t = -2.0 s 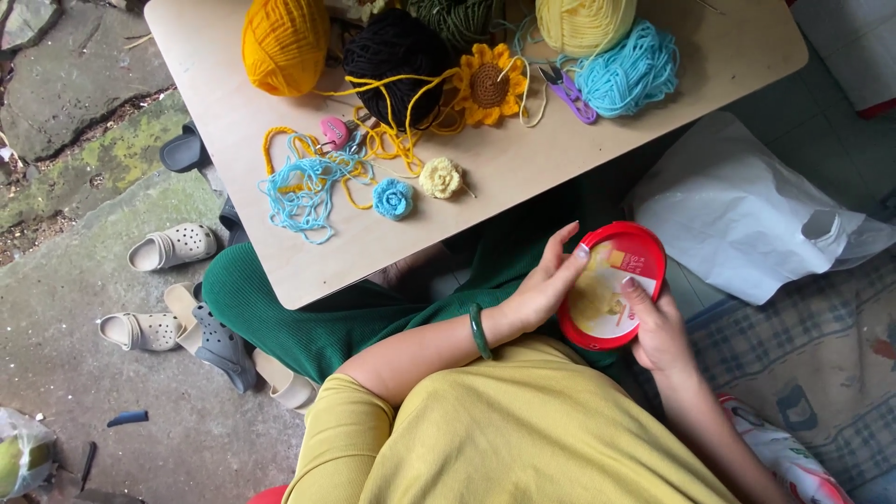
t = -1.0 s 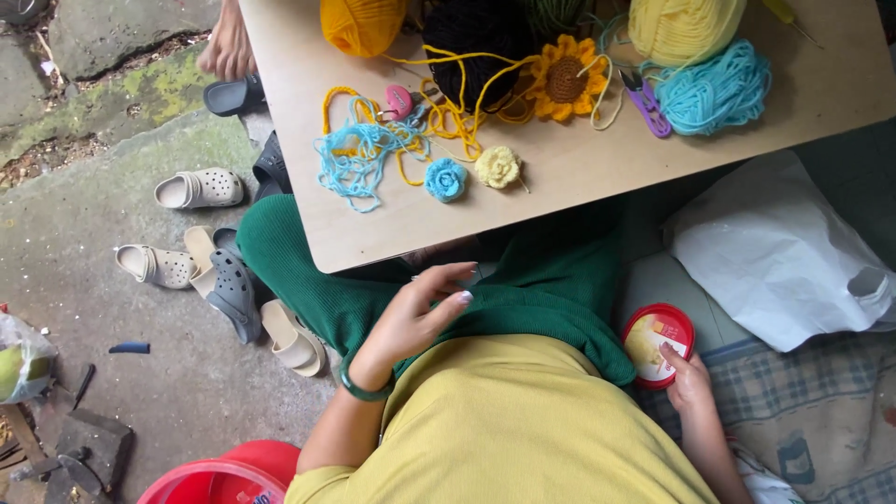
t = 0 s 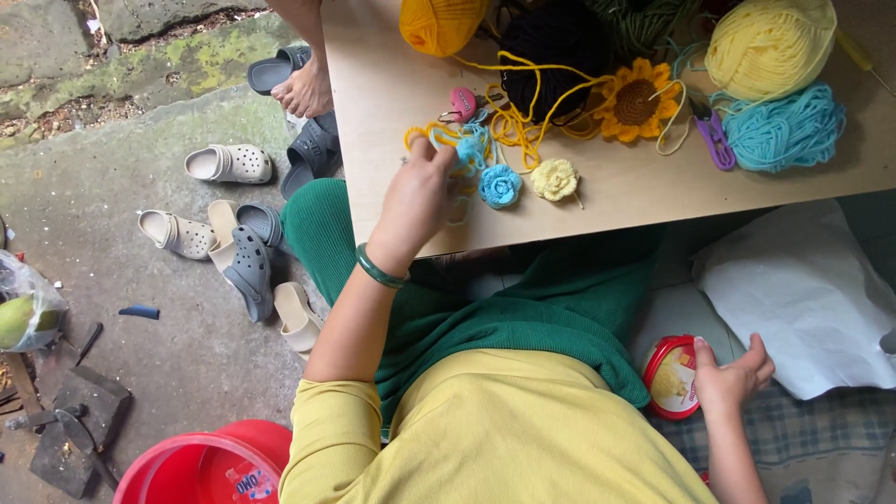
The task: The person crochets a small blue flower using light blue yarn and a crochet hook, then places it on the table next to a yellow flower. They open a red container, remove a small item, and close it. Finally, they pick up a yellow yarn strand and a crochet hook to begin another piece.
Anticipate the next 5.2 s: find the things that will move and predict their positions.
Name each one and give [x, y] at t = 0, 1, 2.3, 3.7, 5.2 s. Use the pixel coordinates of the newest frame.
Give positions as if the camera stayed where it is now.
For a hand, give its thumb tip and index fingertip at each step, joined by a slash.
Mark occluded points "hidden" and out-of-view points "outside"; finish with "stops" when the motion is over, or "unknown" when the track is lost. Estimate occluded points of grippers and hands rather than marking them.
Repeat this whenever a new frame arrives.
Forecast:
golden yellow yarn strand: [427, 136] [425, 180] [425, 180] [425, 180] [423, 133]
tangle of light blue yarn: [465, 151] [425, 176] stops
light wooden tabletop: [613, 91] [613, 91] [622, 115] [621, 121] [608, 94]
left hand: [445, 185]/[447, 167] [447, 135]/[426, 97] [370, 204]/[341, 168] [379, 215]/[351, 193] [421, 115]/[404, 119]
right hand: [701, 343]/[754, 338] [592, 307]/[611, 279] [678, 229]/[662, 236] [666, 241]/[658, 240] [547, 315]/[532, 292]

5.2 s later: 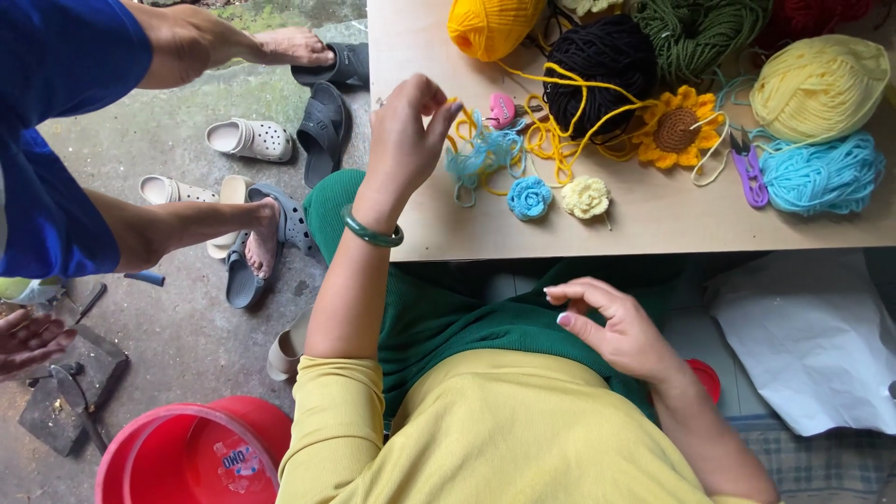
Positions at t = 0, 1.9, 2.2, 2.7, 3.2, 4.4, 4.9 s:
golden yellow yarn strand: [459, 123] [544, 139] [551, 145] [551, 173] [504, 171] [456, 204] [452, 205]
left hand: [457, 105]/[440, 107] [545, 195]/[528, 84] [537, 176]/[545, 147] [511, 192]/[522, 181] [354, 199]/[361, 201] [393, 246]/[387, 235] [405, 253]/[402, 242]
right hand: [560, 319]/[547, 295] outside [621, 34]/outside [625, 115]/[595, 78] [712, 142]/[715, 93] [600, 203]/[603, 190] [612, 167]/[569, 142]

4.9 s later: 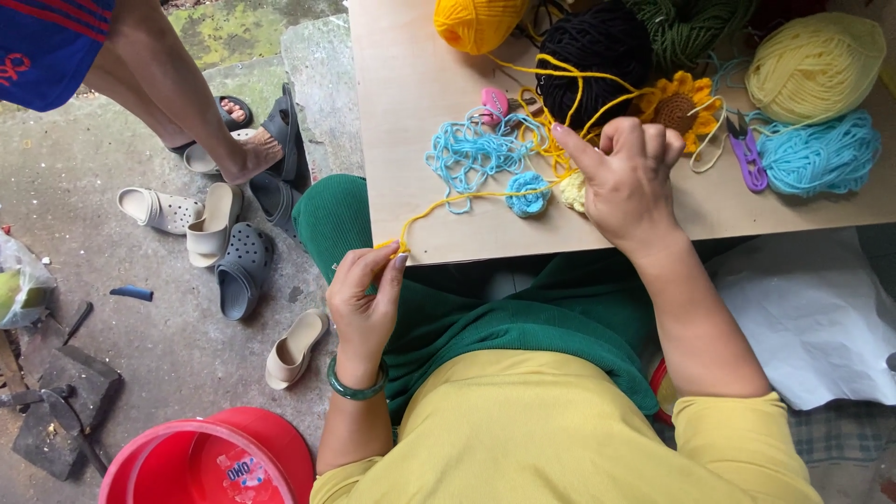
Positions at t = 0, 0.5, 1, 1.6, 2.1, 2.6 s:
golden yellow yarn strand: [445, 203] [443, 205] [468, 202] [480, 202] [463, 204] [510, 123]
left hand: [400, 255]/[395, 244] [390, 265]/[388, 252] [436, 254]/[435, 242] [459, 256]/[459, 241] [445, 255]/[446, 239] [506, 112]/[508, 92]
right hand: [605, 154]/[560, 131] [745, 142]/[737, 108] [875, 268]/[876, 245] [895, 203]/[892, 184] outside unknown

